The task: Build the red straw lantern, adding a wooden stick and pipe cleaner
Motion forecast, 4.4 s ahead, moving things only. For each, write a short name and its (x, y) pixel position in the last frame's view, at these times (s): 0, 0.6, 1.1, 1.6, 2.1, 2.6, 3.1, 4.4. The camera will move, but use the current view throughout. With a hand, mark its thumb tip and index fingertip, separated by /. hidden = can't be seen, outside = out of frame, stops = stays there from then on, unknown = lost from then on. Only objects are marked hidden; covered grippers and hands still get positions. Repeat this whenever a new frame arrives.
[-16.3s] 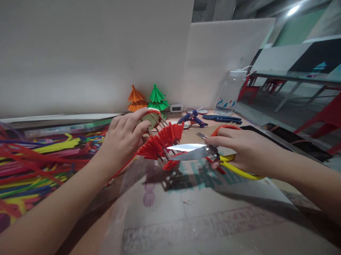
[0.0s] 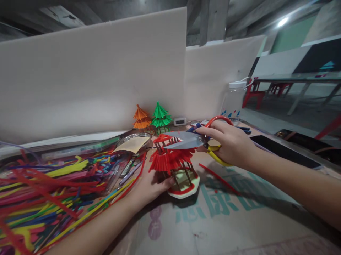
red straw lantern: hidden (182, 174) (182, 175) (176, 162) (175, 160) (174, 161) (175, 161) (174, 158)
scissors with red and yellow handles: (205, 141) (208, 140) (209, 141) (212, 131) (212, 130) (204, 143) (204, 142) (211, 130)
right hand: (201, 143)/(197, 132) (210, 138)/(201, 133) (210, 138)/(201, 133) (209, 133)/(203, 124) (207, 133)/(203, 125) (209, 140)/(198, 135) (209, 139)/(199, 135) (201, 135)/(203, 126)

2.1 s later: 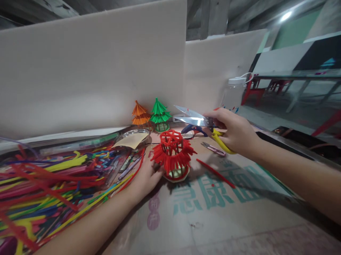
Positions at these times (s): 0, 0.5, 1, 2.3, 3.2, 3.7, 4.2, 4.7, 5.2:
red straw lantern: (173, 155) (172, 157) (173, 157) (172, 154) (174, 160) (170, 152) (176, 154) (161, 146) (164, 147)
scissors with red and yellow handles: (210, 125) (201, 138) (202, 137) (209, 125) (213, 142) (218, 143) (226, 145) stops
short red pipe cleaner: (216, 172) (216, 172) (216, 172) (216, 172) (216, 172) (216, 172) (209, 161) (211, 157) (208, 154)
left hand: (169, 164)/(172, 157) (171, 164)/(168, 156) (171, 164)/(167, 161) (170, 164)/(169, 155) (172, 169)/(176, 160) (175, 166)/(172, 156) (172, 167)/(172, 162) (163, 157)/(160, 156) (165, 158)/(162, 156)
right hand: (206, 128)/(201, 120) (207, 135)/(196, 131) (207, 134)/(197, 131) (199, 130)/(202, 122) (214, 145)/(207, 141) unknown

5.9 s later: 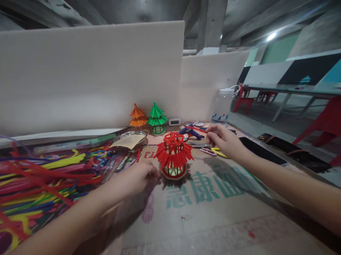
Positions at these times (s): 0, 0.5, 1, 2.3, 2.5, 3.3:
short red pipe cleaner: (202, 130) (178, 110) (184, 117) (180, 127) (179, 130) hidden
left hand: (151, 178)/(157, 180) (156, 136)/(153, 135) (159, 137)/(148, 129) (168, 146)/(165, 127) (175, 152)/(172, 127) (178, 151)/(181, 132)
right hand: (207, 133)/(203, 133) (190, 117)/(183, 118) (195, 121)/(189, 122) (190, 129)/(182, 129) (187, 130)/(183, 133) (189, 138)/(184, 143)

